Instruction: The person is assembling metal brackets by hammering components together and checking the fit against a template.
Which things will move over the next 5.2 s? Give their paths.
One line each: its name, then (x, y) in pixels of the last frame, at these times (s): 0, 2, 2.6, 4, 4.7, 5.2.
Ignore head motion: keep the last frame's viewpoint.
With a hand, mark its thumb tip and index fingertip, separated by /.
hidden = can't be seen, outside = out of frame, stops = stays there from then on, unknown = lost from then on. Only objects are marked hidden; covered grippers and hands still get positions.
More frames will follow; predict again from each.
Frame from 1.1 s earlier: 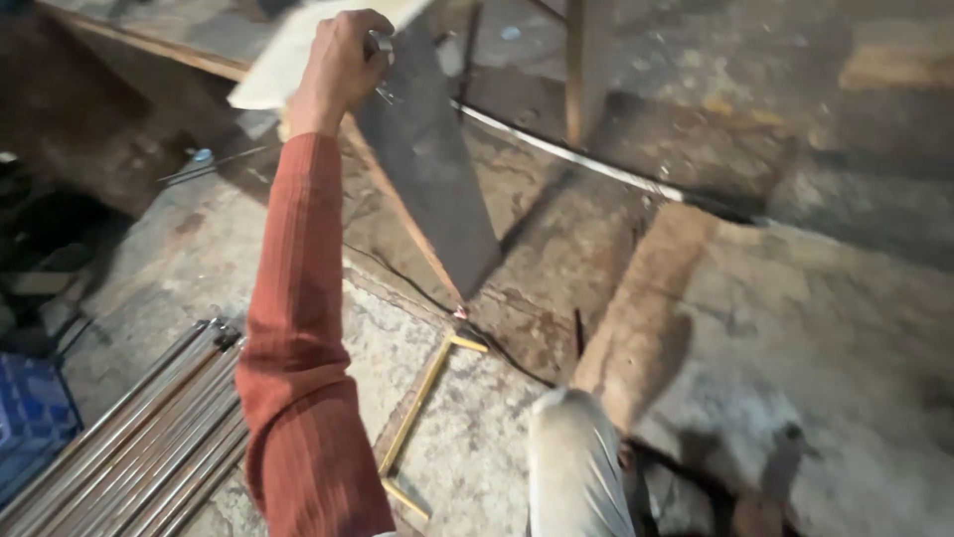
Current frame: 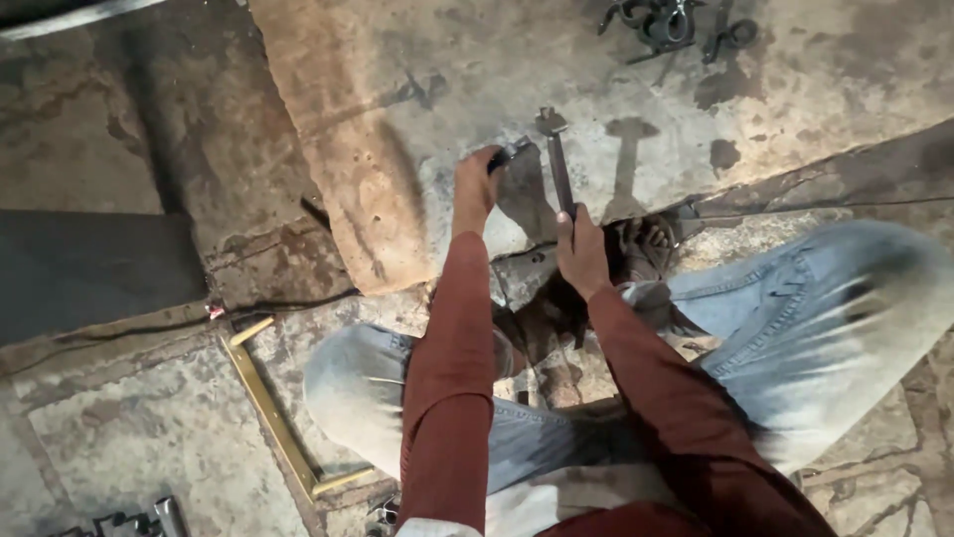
metal hammer: (559, 167) hidden (627, 171) (590, 201) (604, 186) (596, 173)
metal ring bracket: (508, 154) (533, 181) (546, 177) (537, 179) stops
left hand: (501, 167)/(500, 148) (536, 190)/(528, 175) (522, 184)/(528, 176) (513, 183)/(521, 176) stops

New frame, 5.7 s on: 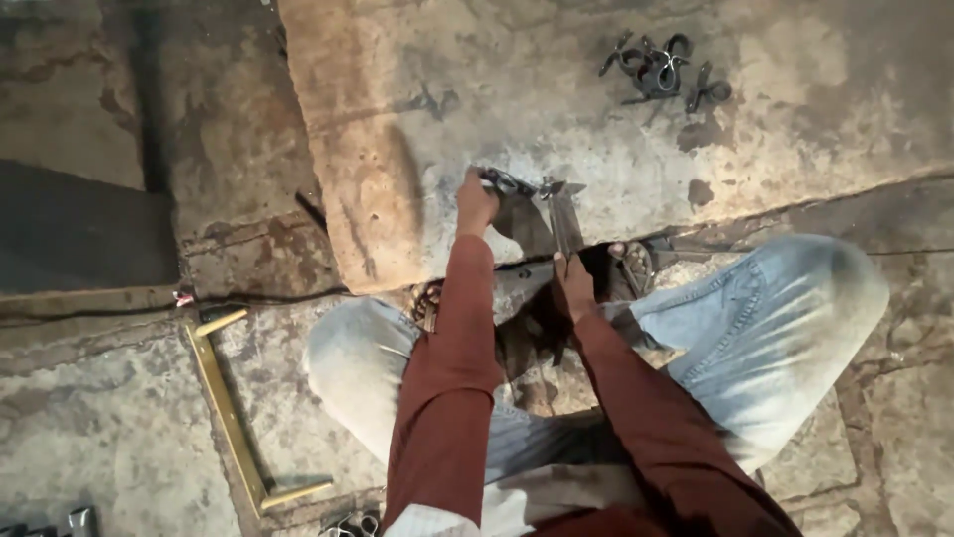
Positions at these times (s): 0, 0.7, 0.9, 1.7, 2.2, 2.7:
metal hammer: (563, 224) (554, 208) (549, 215) (577, 193) (587, 183) (551, 232)
left hand: (489, 189)/(485, 175) (500, 181)/(505, 171) (493, 191)/(498, 182) (486, 191)/(497, 183) (487, 186)/(496, 178) (494, 185)/(495, 170)
right hand: (558, 257)/(565, 266) (553, 246)/(566, 242) (552, 242)/(563, 245) (562, 234)/(573, 222) (566, 229)/(572, 225) (555, 262)/(563, 270)

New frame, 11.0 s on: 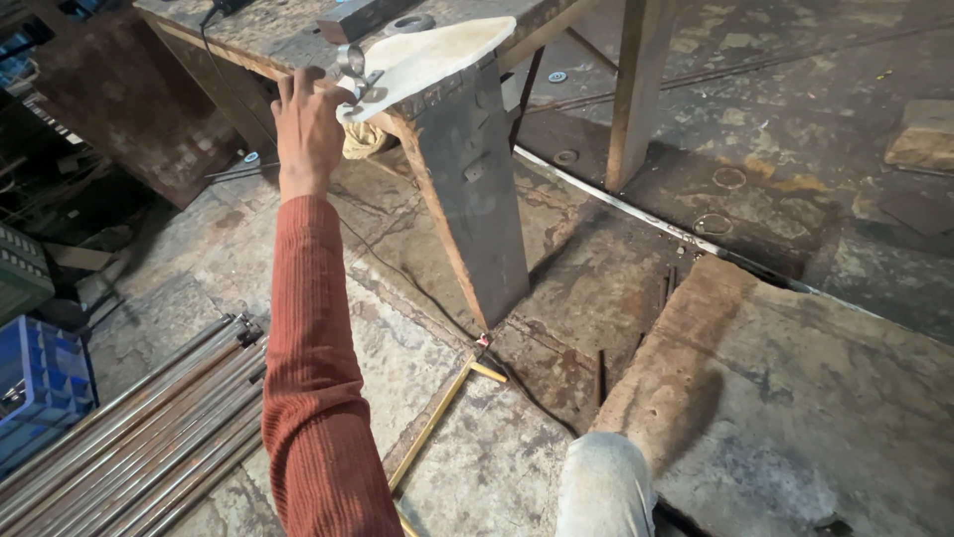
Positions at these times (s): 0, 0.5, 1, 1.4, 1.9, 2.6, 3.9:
metal hammer: hidden hidden hidden outside (805, 520) (808, 522) (782, 531)
metal ring bracket: (355, 72) (365, 78) (504, 94) (759, 346) (745, 467) (755, 477) (750, 477)
left hand: (325, 117)/(353, 98) (333, 87)/(358, 50) (512, 93)/(514, 51) (774, 353)/(771, 330) (745, 472)/(760, 456) (745, 474)/(756, 466) (740, 474)/(745, 465)

